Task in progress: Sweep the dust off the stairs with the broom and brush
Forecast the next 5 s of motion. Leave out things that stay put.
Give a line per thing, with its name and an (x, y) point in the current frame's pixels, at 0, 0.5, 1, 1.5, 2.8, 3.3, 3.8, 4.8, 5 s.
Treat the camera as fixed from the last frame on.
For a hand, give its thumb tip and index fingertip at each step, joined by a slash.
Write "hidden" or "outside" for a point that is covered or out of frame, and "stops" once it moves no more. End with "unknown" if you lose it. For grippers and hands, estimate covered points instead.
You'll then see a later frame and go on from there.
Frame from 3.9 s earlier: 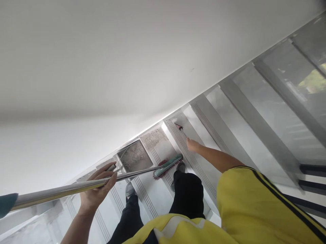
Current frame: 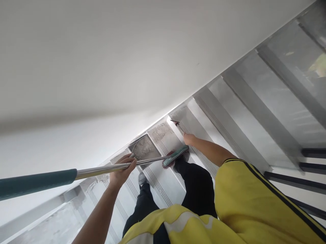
long broom with teal head and grip: (104, 169) (106, 169) (119, 166) (123, 163) (127, 163) (129, 160) (130, 161) (108, 162) (107, 161)
small red-handled brush: (181, 130) (186, 120) (187, 117) (183, 113) (189, 115) (189, 114) (190, 114) (181, 124) (186, 133)
long-handled metal dustpan: (145, 150) (146, 149) (152, 145) (153, 144) (154, 145) (153, 144) (155, 144) (146, 151) (145, 154)
left hand: (135, 159)/(134, 161) (134, 160)/(133, 160) (132, 159)/(129, 160) (132, 158)/(129, 159) (133, 158)/(128, 158) (134, 157)/(129, 158) (133, 157)/(129, 158) (133, 156)/(132, 157) (134, 156)/(134, 156)
right hand: (185, 139)/(183, 130) (194, 125)/(192, 123) (195, 119)/(192, 117) (193, 116)/(190, 116) (198, 118)/(196, 117) (198, 118)/(195, 117) (199, 119)/(196, 118) (188, 132)/(185, 126) (191, 142)/(191, 135)

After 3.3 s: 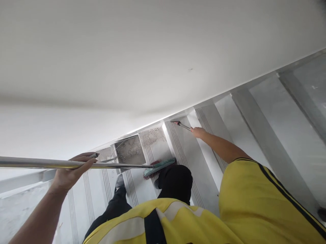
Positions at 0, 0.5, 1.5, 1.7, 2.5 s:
long broom with teal head and grip: (92, 165) (92, 166) (67, 161) (65, 159) (70, 158)
small red-handled brush: (186, 127) (187, 128) (174, 136) (177, 147) (172, 145)
long-handled metal dustpan: (130, 152) (131, 153) (117, 159) (115, 161) (108, 162)
left hand: (97, 162)/(95, 161) (96, 162)/(95, 162) (99, 160)/(100, 161) (100, 161)/(102, 161) (102, 161)/(104, 162)
right hand: (194, 134)/(192, 132) (194, 135)/(193, 133) (178, 147)/(178, 139) (180, 159)/(182, 151) (177, 156)/(177, 149)

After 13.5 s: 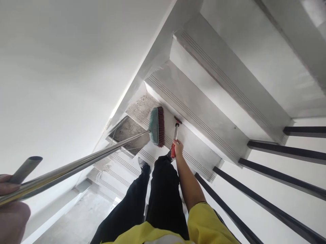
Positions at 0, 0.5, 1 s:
small red-handled brush: (176, 134) (179, 138) (173, 156)
right hand: (174, 142)/(176, 141) (175, 142)/(176, 144) (168, 161)/(170, 165)

